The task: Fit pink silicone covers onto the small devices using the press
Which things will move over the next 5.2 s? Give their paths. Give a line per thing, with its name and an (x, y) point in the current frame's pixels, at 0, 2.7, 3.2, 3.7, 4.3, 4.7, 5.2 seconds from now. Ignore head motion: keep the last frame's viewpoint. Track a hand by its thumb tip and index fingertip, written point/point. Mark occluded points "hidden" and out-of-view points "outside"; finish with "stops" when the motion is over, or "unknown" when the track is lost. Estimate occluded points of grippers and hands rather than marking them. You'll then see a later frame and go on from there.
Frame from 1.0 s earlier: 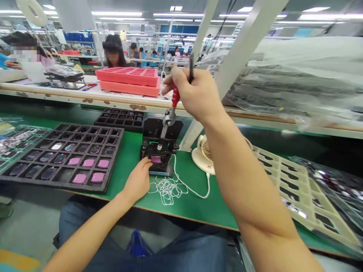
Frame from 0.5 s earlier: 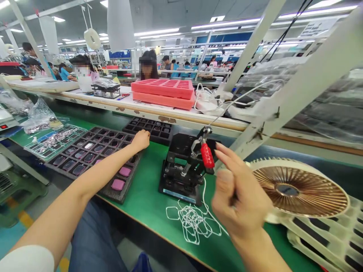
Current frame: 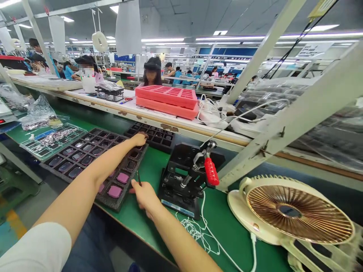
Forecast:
black foam tray of devices: (96, 162) (95, 148) (107, 153) (106, 163) (110, 157) (109, 154) (109, 154)
empty black foam tray: (153, 136) (132, 170) hidden hidden hidden hidden hidden
black tweezers: (139, 178) hidden (153, 155) (148, 165) (148, 162) (153, 197) outside
small device with yellow battery: (75, 171) (75, 171) (75, 171) (75, 171) (75, 171) (79, 170) (84, 169)
left hand: (148, 142)/(148, 138) (100, 176)/(110, 174) (98, 178)/(100, 175) (97, 195)/(101, 194) (86, 189)/(93, 184) (88, 164)/(88, 161) (89, 168)/(92, 162)
right hand: (132, 179)/(132, 190) (129, 142)/(128, 146) (142, 154)/(140, 159) (141, 168)/(142, 174) (140, 163)/(142, 168) (142, 191)/(146, 206) outside/(220, 271)

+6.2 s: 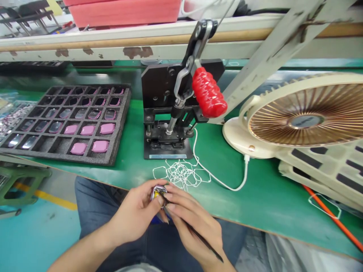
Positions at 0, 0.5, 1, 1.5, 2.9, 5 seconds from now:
black tweezers: (194, 230) (198, 241) (252, 197) outside (184, 248) outside
small device with yellow battery: (159, 195) (160, 191) (166, 185) (168, 195) (161, 213) hidden
left hand: (169, 196)/(171, 184) (166, 193)/(169, 178) (156, 179)/(160, 166) (158, 181)/(158, 176) (161, 193)/(165, 187) unknown
right hand: (173, 209)/(167, 208) (177, 214)/(175, 216) (222, 180)/(215, 178) outside (181, 217)/(167, 215) outside

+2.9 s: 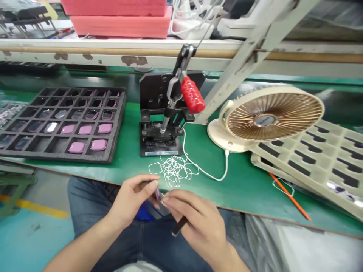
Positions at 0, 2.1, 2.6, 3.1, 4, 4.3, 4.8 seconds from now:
black tweezers: (179, 225) outside outside (250, 248) (177, 215) (171, 217) (170, 230)
small device with yellow battery: (159, 196) hidden hidden (193, 220) (156, 190) (154, 188) (156, 192)
pink cover: hidden hidden hidden (232, 224) (166, 190) (159, 189) (158, 192)
right hand: (175, 201)/(164, 201) (279, 258)/(254, 242) outside (242, 234)/(237, 224) (171, 196)/(166, 181) (165, 198)/(158, 181) (167, 206)/(161, 191)

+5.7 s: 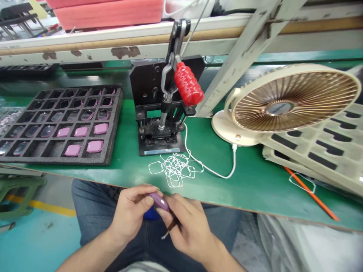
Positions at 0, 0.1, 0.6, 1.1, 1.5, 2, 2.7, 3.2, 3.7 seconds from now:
red-handled press lever: (188, 84) (188, 84) (188, 84) (184, 94) outside outside outside outside outside
black tweezers: (171, 225) (172, 236) (183, 206) (219, 109) hidden (142, 92) (115, 145) (60, 143) hidden
small device with pink cover: hidden hidden hidden hidden (159, 130) (158, 131) (104, 137) (55, 150) (55, 150)
small device with yellow battery: (159, 202) (160, 204) (165, 207) (150, 159) (147, 150) (142, 154) (154, 138) (161, 129) (160, 131)
pink cover: (159, 201) (160, 204) (166, 206) (150, 159) (147, 150) (142, 154) (154, 138) (161, 129) (160, 131)
left hand: (155, 198)/(155, 190) (156, 200)/(156, 191) (157, 202)/(170, 201) (152, 160)/(154, 159) (148, 150)/(151, 150) (143, 154)/(146, 149) (166, 135)/(167, 129) (164, 139)/(167, 133) (160, 144)/(166, 130)
right hand: (164, 209)/(159, 207) (164, 209)/(160, 209) (168, 192)/(169, 218) (190, 106)/(162, 64) unknown

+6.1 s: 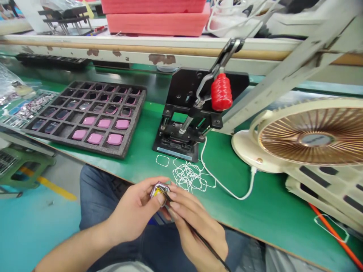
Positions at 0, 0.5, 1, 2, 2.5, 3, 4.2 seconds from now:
black tweezers: (199, 236) (193, 238) (192, 233) (333, 264) outside outside (202, 208)
small device with yellow battery: (160, 194) (157, 194) (159, 193) (164, 191) (175, 202) (189, 216) (171, 190)
left hand: (169, 194)/(172, 180) (166, 194)/(168, 181) (161, 188)/(167, 178) (160, 184)/(159, 175) unknown
right hand: (173, 211)/(170, 206) (168, 209)/(163, 205) (174, 210)/(173, 210) (322, 243)/(293, 224) outside outside (179, 199)/(172, 200)

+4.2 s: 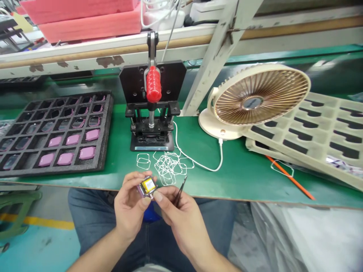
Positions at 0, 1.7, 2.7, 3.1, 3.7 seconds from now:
black tweezers: (180, 193) outside (188, 234) (191, 248) (183, 224)
small device with yellow battery: (147, 187) hidden (161, 201) (163, 205) (159, 203)
pink cover: hidden outside (165, 201) (164, 205) (160, 202)
right hand: (157, 192)/(156, 194) outside (173, 213)/(167, 203) (175, 217)/(168, 210) (164, 210)/(168, 197)

